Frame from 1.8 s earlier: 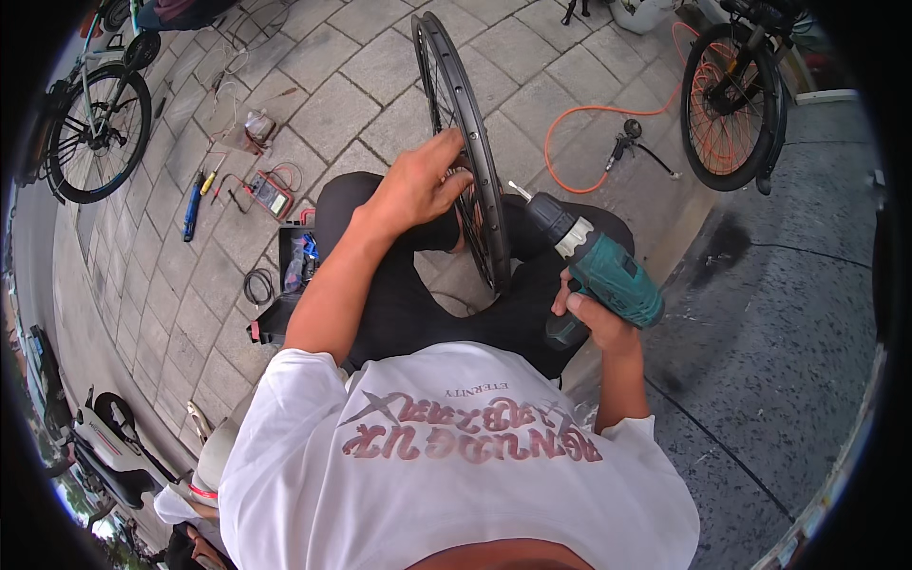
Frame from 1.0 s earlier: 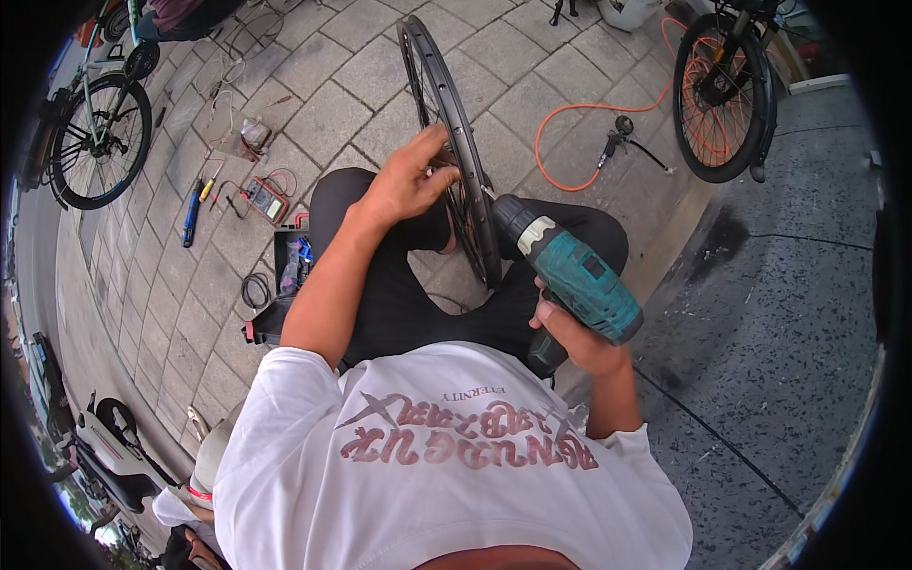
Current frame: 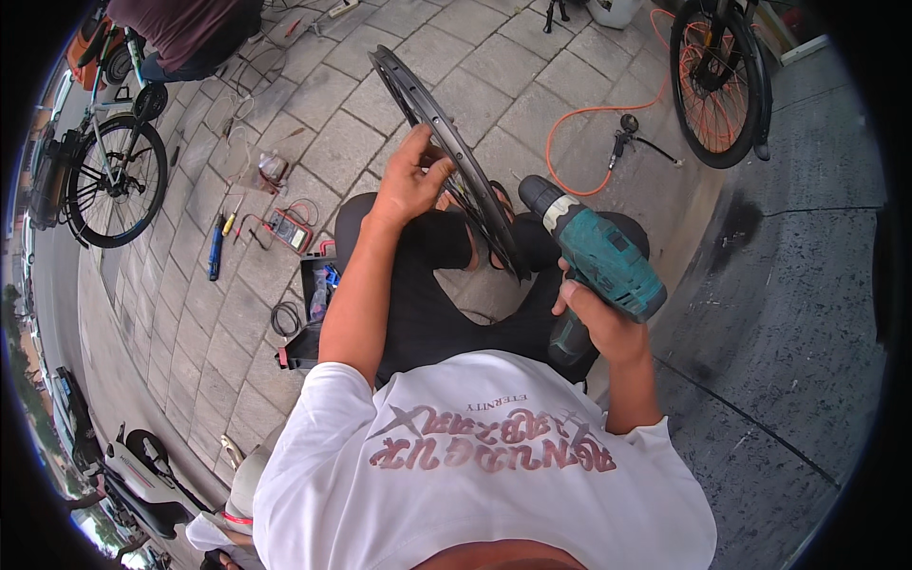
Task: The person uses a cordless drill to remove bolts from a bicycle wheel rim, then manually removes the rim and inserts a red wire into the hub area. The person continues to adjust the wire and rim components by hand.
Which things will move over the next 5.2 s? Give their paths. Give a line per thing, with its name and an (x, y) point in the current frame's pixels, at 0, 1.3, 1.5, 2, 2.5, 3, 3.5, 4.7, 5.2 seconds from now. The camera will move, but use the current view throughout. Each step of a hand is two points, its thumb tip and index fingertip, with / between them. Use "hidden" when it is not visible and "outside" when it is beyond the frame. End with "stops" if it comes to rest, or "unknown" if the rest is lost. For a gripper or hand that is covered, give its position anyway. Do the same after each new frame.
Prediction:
black spoked bicycle wheel without tire: (447, 162) (422, 174) (415, 167) (408, 192) (405, 194) (409, 187) (411, 187) (416, 186) (421, 183)
teal cordless drill: (596, 259) (584, 225) (592, 209) (592, 217) (574, 224) (572, 214) (567, 215) (576, 199) (581, 191)
left hand: (453, 161)/(446, 125) (442, 174)/(424, 141) (450, 169)/(428, 145) (462, 192)/(442, 189) (465, 192)/(443, 185) (465, 190)/(448, 189) (465, 190)/(450, 188) (480, 192)/(466, 181) (481, 191)/(472, 182)
right hand: (569, 286)/(567, 261) (575, 272)/(568, 244) (589, 254)/(577, 229) (589, 264)/(582, 240) (573, 266)/(566, 244) (564, 260)/(555, 226) (557, 257)/(550, 236) (565, 243)/(553, 204) (572, 236)/(564, 213)

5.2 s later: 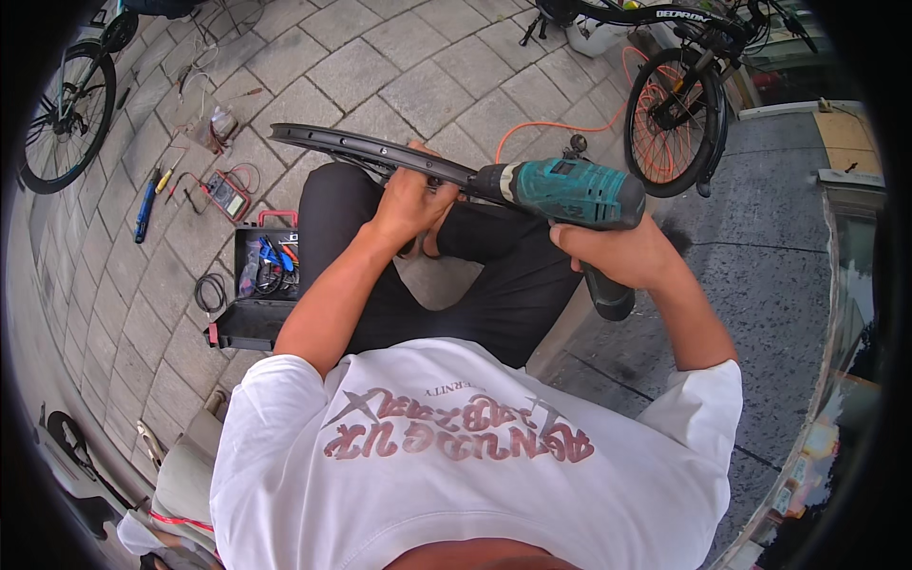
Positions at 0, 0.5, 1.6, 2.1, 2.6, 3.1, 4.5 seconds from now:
black spoked bicycle wheel without tire: (396, 162) (394, 163) (397, 163) (394, 156) (393, 161) (416, 166) (421, 165)
teal cordless drill: (570, 195) (574, 195) (572, 190) (581, 190) (560, 209) (558, 226) (586, 213)
left hand: (454, 181)/(447, 170) (452, 177)/(442, 167) (454, 176)/(441, 162) (444, 164)/(433, 153) (434, 182)/(422, 166) (452, 185)/(450, 158) (460, 194)/(473, 171)
right hand: (558, 233)/(549, 212) (558, 234)/(554, 223) (553, 225)/(551, 217) (565, 227)/(554, 202) (543, 246)/(540, 231) (554, 265)/(550, 244) (584, 254)/(579, 240)

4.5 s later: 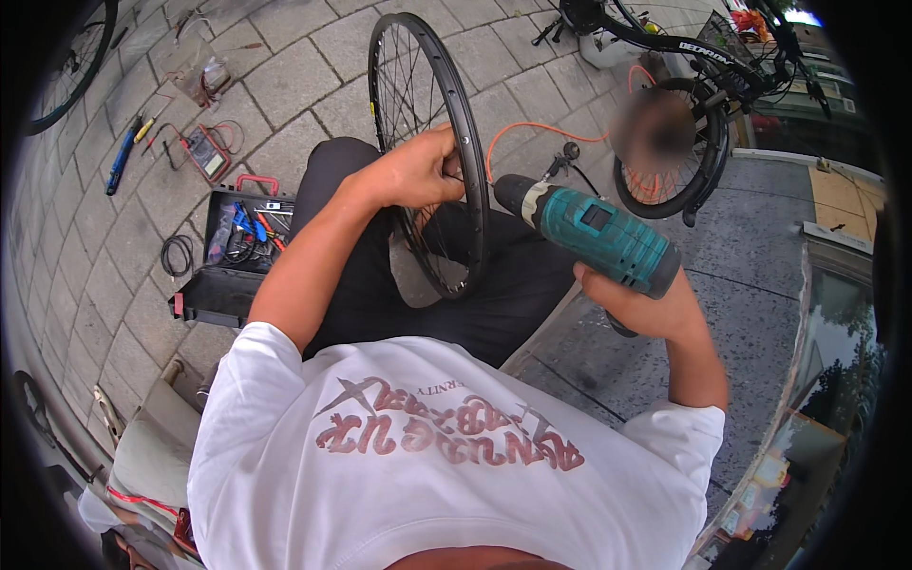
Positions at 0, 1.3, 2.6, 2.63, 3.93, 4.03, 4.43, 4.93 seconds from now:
teal cordless drill: (596, 237) (566, 259) (591, 167) (595, 166) (642, 200) (640, 214) (605, 252) hidden
left hand: (461, 190)/(479, 169) (464, 191)/(471, 169) (464, 196)/(488, 163) (464, 196)/(488, 163) (467, 198)/(486, 172) (463, 199)/(483, 171) (431, 169)/(445, 130) (443, 154)/(445, 118)
right hand: (588, 277)/(584, 262) (592, 283)/(602, 247) (578, 210)/(573, 189) (576, 209)/(572, 191) (611, 229)/(608, 226) (613, 237)/(609, 236) (589, 248)/(587, 250) (502, 279)/(505, 283)

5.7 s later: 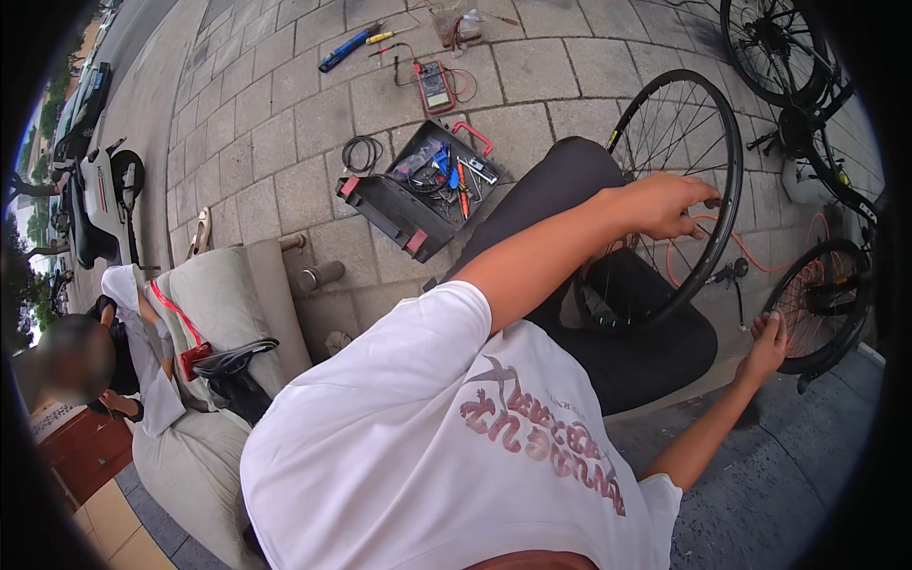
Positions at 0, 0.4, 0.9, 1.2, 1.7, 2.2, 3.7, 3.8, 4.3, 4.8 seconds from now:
black spoked bicycle wheel without tire: (658, 202) (644, 194) (666, 195) (673, 196) (678, 199) (677, 190) (716, 56) (709, 52) (693, 48) (644, 65)
left hand: (697, 239)/(714, 199) (684, 216)/(705, 176) (481, 197)/(504, 181) (364, 330)/(364, 333) (350, 346)/(349, 346) (360, 368)/(359, 364) (716, 7)/(707, 1) (709, 6)/(705, 4) outside outside
right hand: (771, 314)/(770, 308) (697, 219)/(696, 214) (694, 180)/(693, 190) (697, 171)/(695, 181) (704, 160)/(701, 176) (713, 155)/(709, 166) (701, 42)/(699, 38) (723, 81)/(720, 79) (799, 230)/(803, 243) (832, 199)/(836, 213)

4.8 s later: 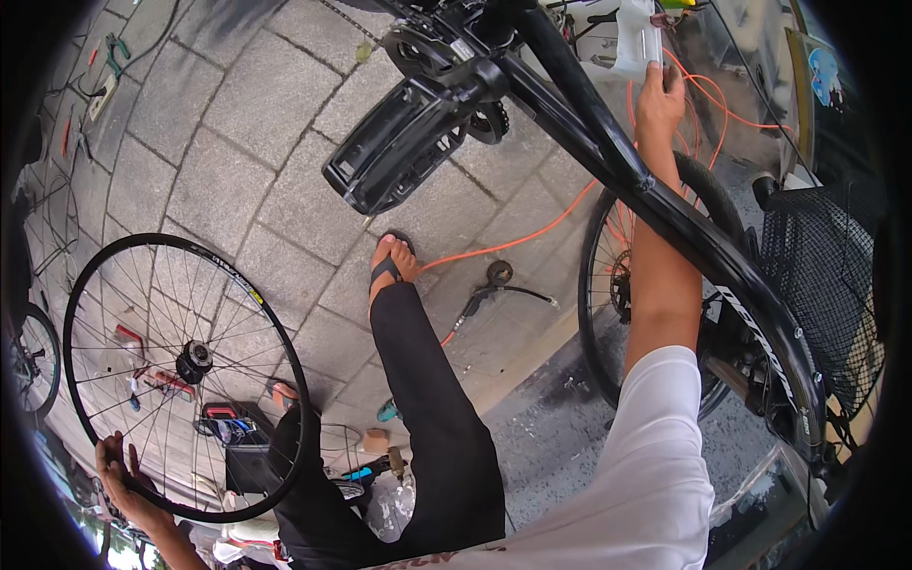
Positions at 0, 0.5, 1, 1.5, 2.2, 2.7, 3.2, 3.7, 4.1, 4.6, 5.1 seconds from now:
black spoked bicycle wheel without tire: (187, 373) (184, 365) (198, 424) (225, 455) (260, 475) (265, 504) (261, 521) (271, 519) (291, 511) (280, 504) (279, 514)
white cut-open plastic jug of tools: (620, 38) (644, 83) (489, 254) (405, 377) (393, 436) stops
small red spoke wrench: hidden hidden hidden hidden hidden hidden hidden (384, 406) (386, 536) (275, 507) (265, 511)
left hand: (108, 464)/(100, 437) (113, 471)/(104, 437) (143, 463)/(129, 433) (170, 503)/(146, 474) (212, 506)/(192, 501) (237, 521)/(220, 515) (241, 540)/(218, 522) (234, 537)/(237, 526) (264, 535)/(261, 525) (243, 517)/(234, 513) (245, 527)/(229, 520)
right hand: (652, 62)/(673, 69) (624, 109)/(638, 125) (505, 294)/(518, 299) (447, 405)/(462, 401) (414, 446)/(422, 434) (427, 321)/(438, 314) (406, 327)/(413, 325) (383, 410)/(380, 399) (389, 540)/(383, 534) (279, 509)/(269, 504) (268, 511)/(258, 509)

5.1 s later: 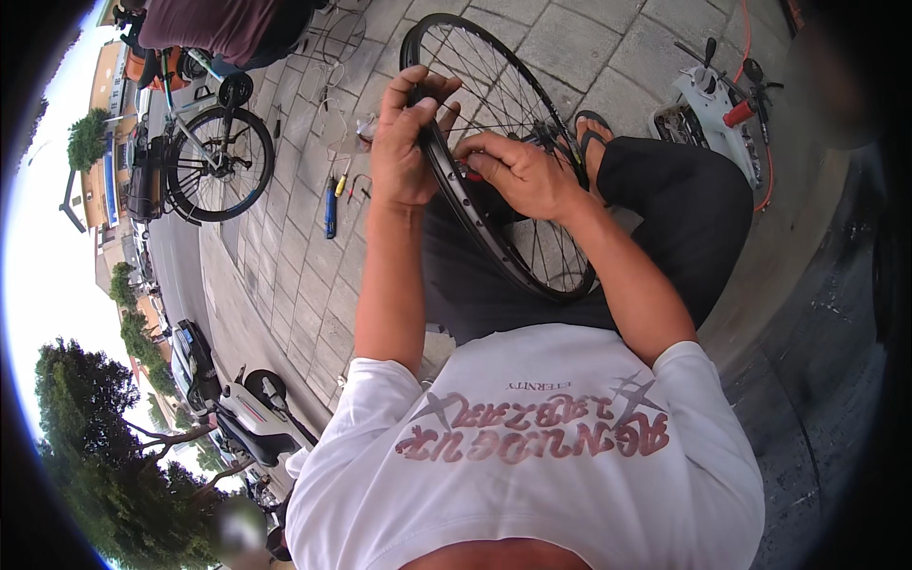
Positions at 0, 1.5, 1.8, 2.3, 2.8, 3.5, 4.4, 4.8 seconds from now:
left hand: (425, 110)/(416, 73) (489, 165)/(485, 143) (489, 168)/(475, 158) (480, 169)/(469, 162) (492, 190)/(483, 167) (493, 167)/(478, 171) stops
right hand: (476, 163)/(461, 156) (492, 132)/(484, 143) (500, 140)/(486, 146) (517, 149)/(499, 142) (508, 132)/(500, 147) (501, 137)/(495, 147) (479, 147)/(486, 154) (497, 136)/(491, 151)

